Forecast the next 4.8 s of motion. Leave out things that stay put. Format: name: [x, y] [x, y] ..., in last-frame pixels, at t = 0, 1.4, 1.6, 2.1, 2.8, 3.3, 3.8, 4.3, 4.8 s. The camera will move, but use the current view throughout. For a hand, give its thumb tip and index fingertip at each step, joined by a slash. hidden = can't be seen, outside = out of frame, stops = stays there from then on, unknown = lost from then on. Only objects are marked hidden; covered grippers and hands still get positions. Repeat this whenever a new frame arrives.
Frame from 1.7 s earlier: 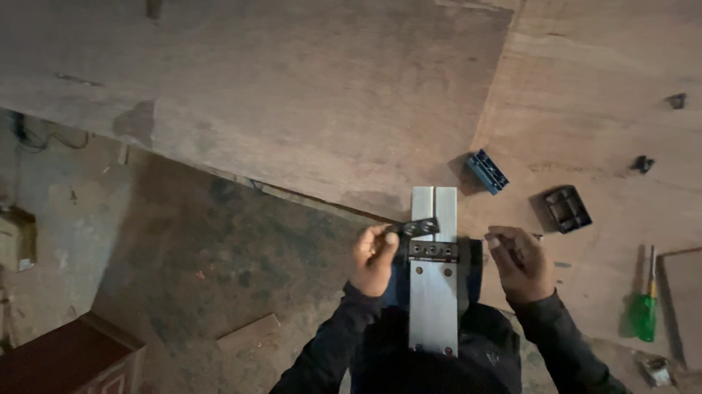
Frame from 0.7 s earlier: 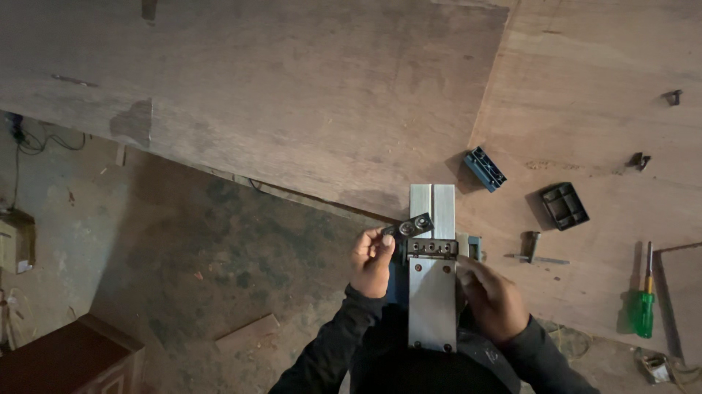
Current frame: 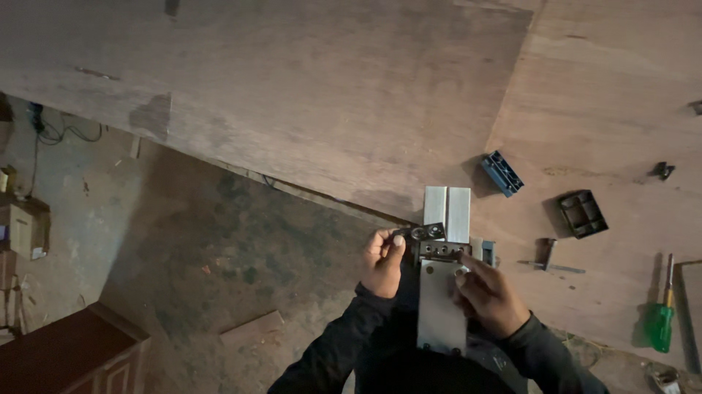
dark metal blade clamp plate with three holes: [421, 232] [407, 227] [381, 224] [379, 239] [387, 256] hidden hidden hidden hidden
left hand: [402, 235]/[403, 233] [386, 226]/[387, 223] [358, 219]/[362, 216] [357, 219]/[364, 216] [384, 231]/[392, 231] [412, 254]/[409, 237] [420, 268]/[420, 244] stops
right hand: [461, 279]/[458, 258] [514, 258]/[513, 238] [513, 259]/[511, 243] [489, 251]/[485, 238] [486, 256]/[485, 239] [487, 252]/[486, 241] [488, 254]/[488, 242] [484, 250]/[484, 237] [485, 249]/[485, 236]

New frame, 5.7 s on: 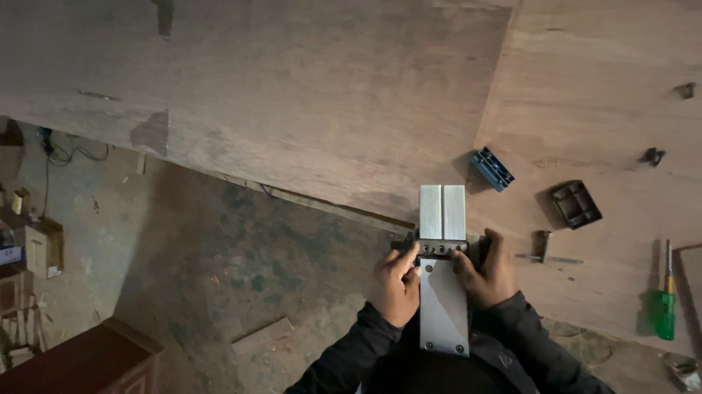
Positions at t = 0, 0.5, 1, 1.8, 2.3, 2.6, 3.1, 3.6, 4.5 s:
dark metal blade clamp plate with three holes: hidden hidden hidden hidden hidden [405, 257] [441, 248] [442, 244] [440, 250]
left hand: [416, 270]/[418, 244] [417, 270]/[418, 244] [417, 268]/[418, 242] [418, 271]/[413, 239] [383, 255]/[384, 232] [394, 248]/[397, 238] [421, 249]/[421, 239] [427, 249]/[423, 234] [421, 249]/[416, 242]
right hand: [458, 252]/[482, 231] [452, 247]/[484, 231] [452, 245]/[482, 231] [486, 243]/[484, 228] [496, 253]/[487, 239] [483, 273]/[491, 252] [462, 258]/[464, 246] stops

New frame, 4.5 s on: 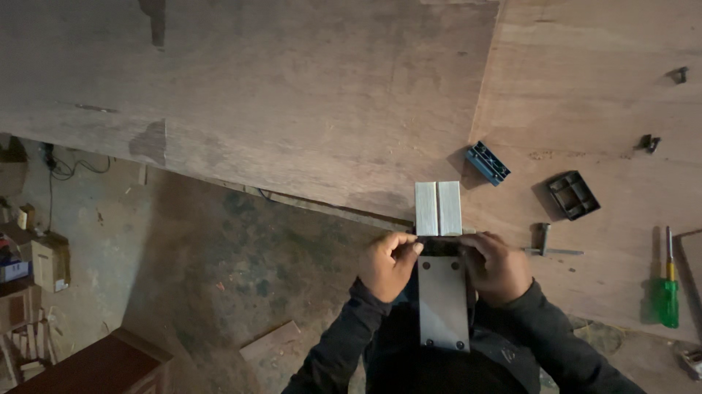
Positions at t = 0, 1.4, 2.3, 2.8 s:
dark metal blade clamp plate with three holes: [440, 246] [440, 248] [429, 249] [403, 243]
left hand: [421, 246]/[416, 240] [415, 271]/[415, 250] [409, 261]/[391, 234] [385, 256]/[384, 232]
right hand: [465, 252]/[463, 239] [469, 281]/[468, 253] [462, 284]/[459, 252] [426, 281]/[442, 250]

